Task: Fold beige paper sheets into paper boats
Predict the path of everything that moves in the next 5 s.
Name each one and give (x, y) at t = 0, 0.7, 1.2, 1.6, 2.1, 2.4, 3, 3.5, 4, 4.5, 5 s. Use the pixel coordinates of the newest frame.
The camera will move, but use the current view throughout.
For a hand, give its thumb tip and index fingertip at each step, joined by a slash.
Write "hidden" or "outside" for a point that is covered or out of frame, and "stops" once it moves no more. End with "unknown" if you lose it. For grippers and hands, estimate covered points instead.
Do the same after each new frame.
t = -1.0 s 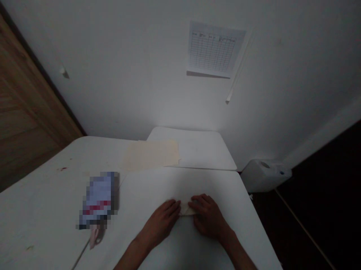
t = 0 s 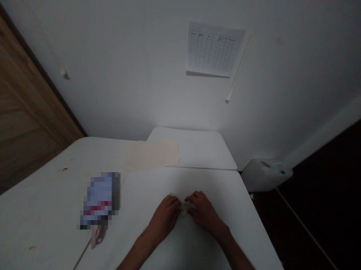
folded beige paper: (184, 207) (184, 205) (183, 205) (182, 207) (184, 208) (185, 208) (185, 209) (188, 209) (191, 207) stops
left hand: (179, 209)/(183, 210) (183, 205)/(184, 209) (182, 206)/(183, 208) (178, 204)/(181, 201) (182, 216)/(185, 211) (183, 215)/(185, 212) (183, 215)/(186, 212) (184, 212)/(185, 212) (182, 214)/(192, 208) stops
right hand: (192, 208)/(185, 202) (188, 205)/(187, 204) (185, 205)/(183, 206) (186, 203)/(184, 204) (188, 205)/(185, 205) (190, 208)/(186, 205) (191, 209)/(185, 203) (200, 209)/(195, 204) (198, 206)/(193, 202) (204, 212)/(200, 208) (203, 208)/(200, 209)

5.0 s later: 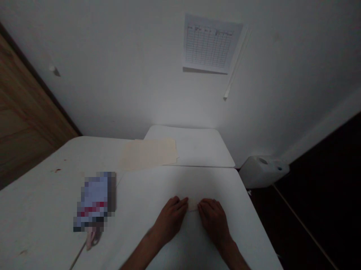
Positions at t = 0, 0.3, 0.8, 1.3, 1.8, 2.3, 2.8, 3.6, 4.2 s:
folded beige paper: (192, 205) (188, 204) (183, 205) (180, 206) (177, 206) (176, 207) (175, 208) (173, 209) (178, 205)
left hand: (182, 212)/(190, 209) (182, 211)/(191, 207) (174, 216)/(182, 207) (173, 217)/(182, 206) (172, 219)/(177, 206) (172, 219)/(175, 205) (171, 220)/(173, 207) (158, 238)/(164, 223) (176, 227)/(180, 206)
right hand: (201, 206)/(198, 208) (192, 204)/(187, 201) (191, 206)/(187, 200) (187, 208)/(178, 203) (181, 207)/(178, 203) (181, 208)/(176, 202) (182, 208)/(176, 202) (181, 208)/(177, 202) (186, 213)/(177, 201)

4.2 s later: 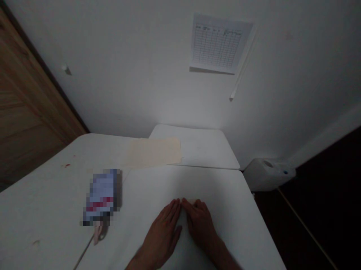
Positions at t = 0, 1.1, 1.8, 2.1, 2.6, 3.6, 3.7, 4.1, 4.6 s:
left hand: (180, 226)/(184, 205) (185, 231)/(190, 209) (180, 208)/(184, 202) (178, 206)/(184, 202) (180, 205)/(185, 206) (179, 206)/(185, 206) (178, 210)/(187, 205) (175, 220)/(182, 208) (163, 227)/(170, 213)
right hand: (190, 213)/(181, 200) (201, 215)/(192, 203) (195, 209)/(190, 201) (188, 206)/(185, 202) (190, 205)/(186, 204) (191, 204)/(186, 202) (191, 206)/(185, 203) (198, 215)/(192, 207) (206, 217)/(201, 209)

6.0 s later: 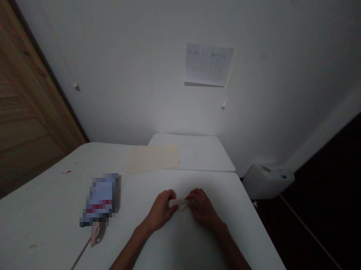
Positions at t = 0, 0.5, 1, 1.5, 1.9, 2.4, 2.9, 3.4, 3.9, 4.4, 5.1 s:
folded beige paper: (181, 204) (184, 196) (182, 200) (183, 198) (183, 195) (184, 193) (185, 189) (190, 188) (188, 195) (186, 203) (186, 204)
left hand: (176, 205)/(175, 201) (172, 202)/(181, 197) (178, 216)/(184, 201) (176, 206)/(176, 199) (178, 199)/(180, 191) (175, 198)/(177, 196) (179, 195)/(178, 190) (182, 192)/(183, 194) (185, 194)/(184, 188) (185, 194)/(185, 191) (186, 195)/(185, 200)
right hand: (193, 206)/(187, 200) (194, 200)/(188, 198) (188, 214)/(182, 199) (192, 204)/(191, 199) (190, 200)/(188, 190) (194, 195)/(191, 195) (197, 192)/(193, 191) (195, 187)/(195, 186) (195, 191)/(191, 189) (189, 194)/(187, 190) (190, 193)/(189, 195)

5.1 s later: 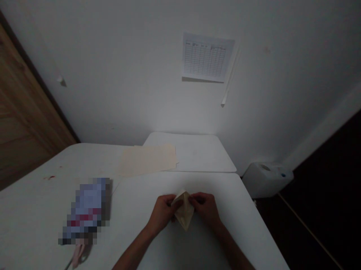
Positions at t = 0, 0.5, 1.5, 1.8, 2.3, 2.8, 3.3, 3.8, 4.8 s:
folded beige paper: (184, 210) (183, 209) (184, 215) (183, 221) (183, 223) (186, 227) (185, 228) (184, 222) (188, 206)
left hand: (184, 200)/(184, 206) (183, 199)/(182, 203) (183, 200)/(183, 196) (183, 199)/(184, 193) (183, 199)/(185, 199) (186, 203)/(187, 205) (184, 203)/(185, 205) (184, 202)/(186, 205) (183, 200)/(184, 196)
right hand: (189, 198)/(188, 200) (190, 198)/(191, 198) (190, 200)/(188, 204) (188, 203)/(187, 209) (189, 201)/(187, 208) (187, 204)/(186, 206) (185, 205)/(185, 208) (189, 201)/(187, 202) (193, 195)/(191, 196)

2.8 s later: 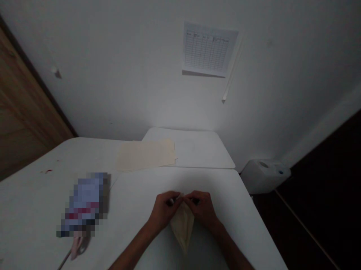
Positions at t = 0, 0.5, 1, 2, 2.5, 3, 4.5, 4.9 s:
folded beige paper: (183, 221) (182, 223) (182, 216) (185, 201) (185, 199) (178, 198) (183, 194) (183, 190)
left hand: (183, 198)/(185, 200) (182, 198)/(183, 200) (182, 197)/(183, 200) (180, 195)/(181, 191) (184, 202)/(187, 191) (179, 200)/(181, 197) (174, 192)/(176, 195) (172, 189)/(171, 188)
right hand: (184, 199)/(183, 201) (183, 200)/(182, 203) (186, 196)/(185, 198) (191, 190)/(189, 191) (193, 189)/(191, 190) (189, 194)/(188, 188) (195, 190)/(196, 183) (196, 187)/(193, 188)

